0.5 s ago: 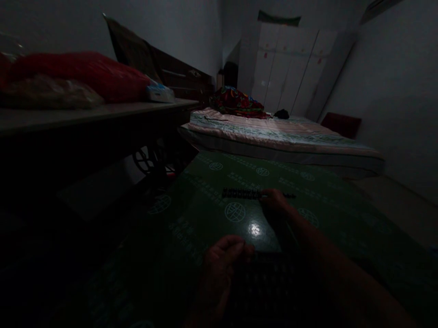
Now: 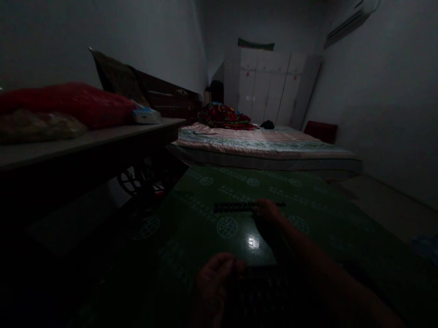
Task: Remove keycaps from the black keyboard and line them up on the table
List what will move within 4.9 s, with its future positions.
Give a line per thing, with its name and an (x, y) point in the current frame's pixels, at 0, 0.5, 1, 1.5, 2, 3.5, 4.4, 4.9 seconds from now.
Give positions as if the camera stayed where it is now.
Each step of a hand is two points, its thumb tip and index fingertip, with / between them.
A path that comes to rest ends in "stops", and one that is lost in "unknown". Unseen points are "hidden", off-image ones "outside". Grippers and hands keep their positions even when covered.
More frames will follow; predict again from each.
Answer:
wire keycap puller: hidden (299, 223) (288, 254) (278, 254) (275, 248) (276, 243) stops
left hand: (235, 261)/(232, 260) (238, 262)/(234, 259) (258, 275)/(253, 270) (264, 282)/(261, 278) (267, 285)/(265, 279) (270, 284)/(276, 282) (272, 285)/(278, 283) (273, 287)/(277, 284)
right hand: (256, 208)/(254, 208) (299, 206)/(293, 217) (287, 260)/(285, 257) (279, 275)/(276, 279) (272, 270)/(272, 276) (269, 253)/(276, 270) stops

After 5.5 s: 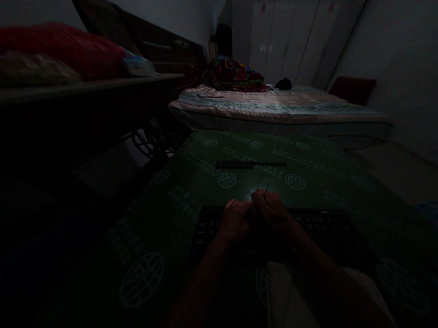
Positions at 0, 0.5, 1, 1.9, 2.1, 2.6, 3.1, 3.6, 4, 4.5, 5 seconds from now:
wire keycap puller: (262, 191) (266, 187) (266, 190) (270, 185) (272, 189) (268, 190) hidden hidden hidden hidden hidden
black keycap: hidden hidden (260, 207) (254, 202) (251, 202) (240, 201) (236, 199) (234, 198) (233, 197) (239, 187) (246, 176)
left hand: (254, 220)/(259, 218) (254, 220)/(260, 218) (259, 222)/(263, 216) (251, 212)/(254, 207) (250, 211)/(250, 204) (244, 206)/(243, 199) (237, 205)/(235, 199) (233, 200)/(235, 198) (232, 199)/(232, 197) (228, 195)/(228, 195) (230, 197)/(232, 198)
right hand: (253, 195)/(256, 210) (256, 192)/(258, 209) (266, 184)/(263, 201) (261, 184)/(251, 199) (262, 187)/(249, 197) (258, 187)/(253, 194) (243, 205)/(238, 207) (240, 204)/(234, 202) (237, 203)/(233, 201) (243, 189)/(239, 189) unknown

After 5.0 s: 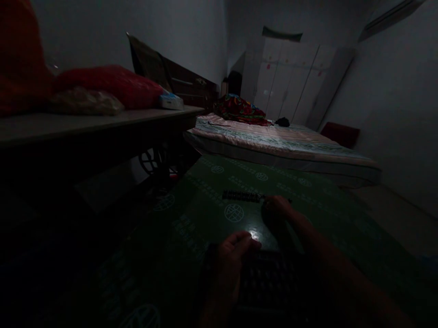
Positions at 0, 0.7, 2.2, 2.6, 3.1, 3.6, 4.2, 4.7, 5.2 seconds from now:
wire keycap puller: hidden hidden hidden hidden hidden (299, 232) (294, 244) (293, 237) (291, 237)
black keycap: (260, 211) (262, 200) stops
left hand: (250, 237)/(250, 237) (257, 242)/(256, 242) (261, 243)/(259, 243) (262, 244)/(260, 243) (262, 243)/(259, 242) (268, 246)/(263, 239) (279, 259)/(279, 257) (269, 252)/(268, 250) (270, 254)/(270, 253)

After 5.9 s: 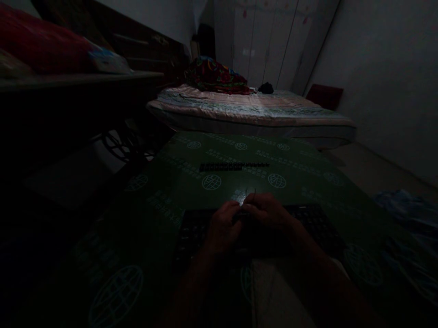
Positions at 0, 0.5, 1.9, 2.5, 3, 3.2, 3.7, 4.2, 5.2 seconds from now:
wire keycap puller: (249, 196) (251, 192) (257, 186) (256, 194) (258, 193) (258, 193) (259, 195) hidden hidden
black keycap: hidden hidden hidden (249, 209) (250, 206) (248, 206) (238, 204) (234, 201) (226, 185)
left hand: (240, 220)/(247, 211) (242, 218)/(248, 208) (242, 221)/(250, 219) (247, 217)/(252, 214) (246, 215)/(250, 211) (245, 214)/(247, 209) (238, 206)/(232, 204) (234, 206)/(228, 203) (226, 200)/(222, 196)
right hand: (245, 208)/(244, 212) (243, 207)/(242, 211) (246, 198)/(248, 207) (251, 192)/(251, 202) (254, 190)/(252, 199) (254, 190)/(250, 200) (259, 188)/(254, 197) (242, 203)/(235, 206) (238, 191)/(236, 189)

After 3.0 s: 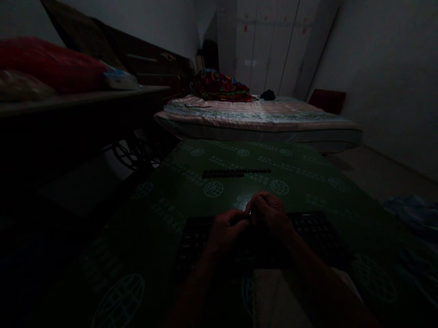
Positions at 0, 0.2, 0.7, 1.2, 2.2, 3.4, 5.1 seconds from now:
black keycap: (249, 215) (247, 215) (239, 213) (236, 210) (235, 195) (245, 176) (246, 174)
left hand: (247, 224)/(251, 218) (246, 222)/(249, 217) (239, 214)/(233, 212) (235, 214)/(229, 211) (226, 208)/(223, 203) (234, 214)/(234, 213) (234, 212)/(232, 209)
right hand: (255, 198)/(253, 207) (254, 198)/(251, 207) (260, 196)/(255, 204) (243, 211)/(236, 214) (239, 198)/(238, 197) (248, 177)/(245, 175) unknown

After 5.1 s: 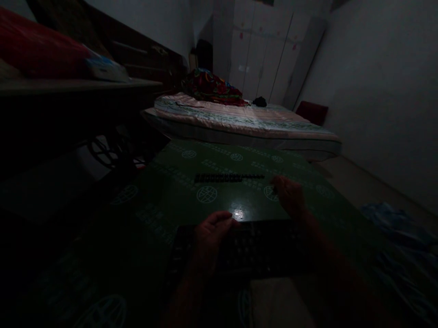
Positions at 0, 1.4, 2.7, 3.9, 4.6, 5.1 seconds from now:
left hand: (233, 221)/(230, 217) (247, 237)/(251, 228) unknown

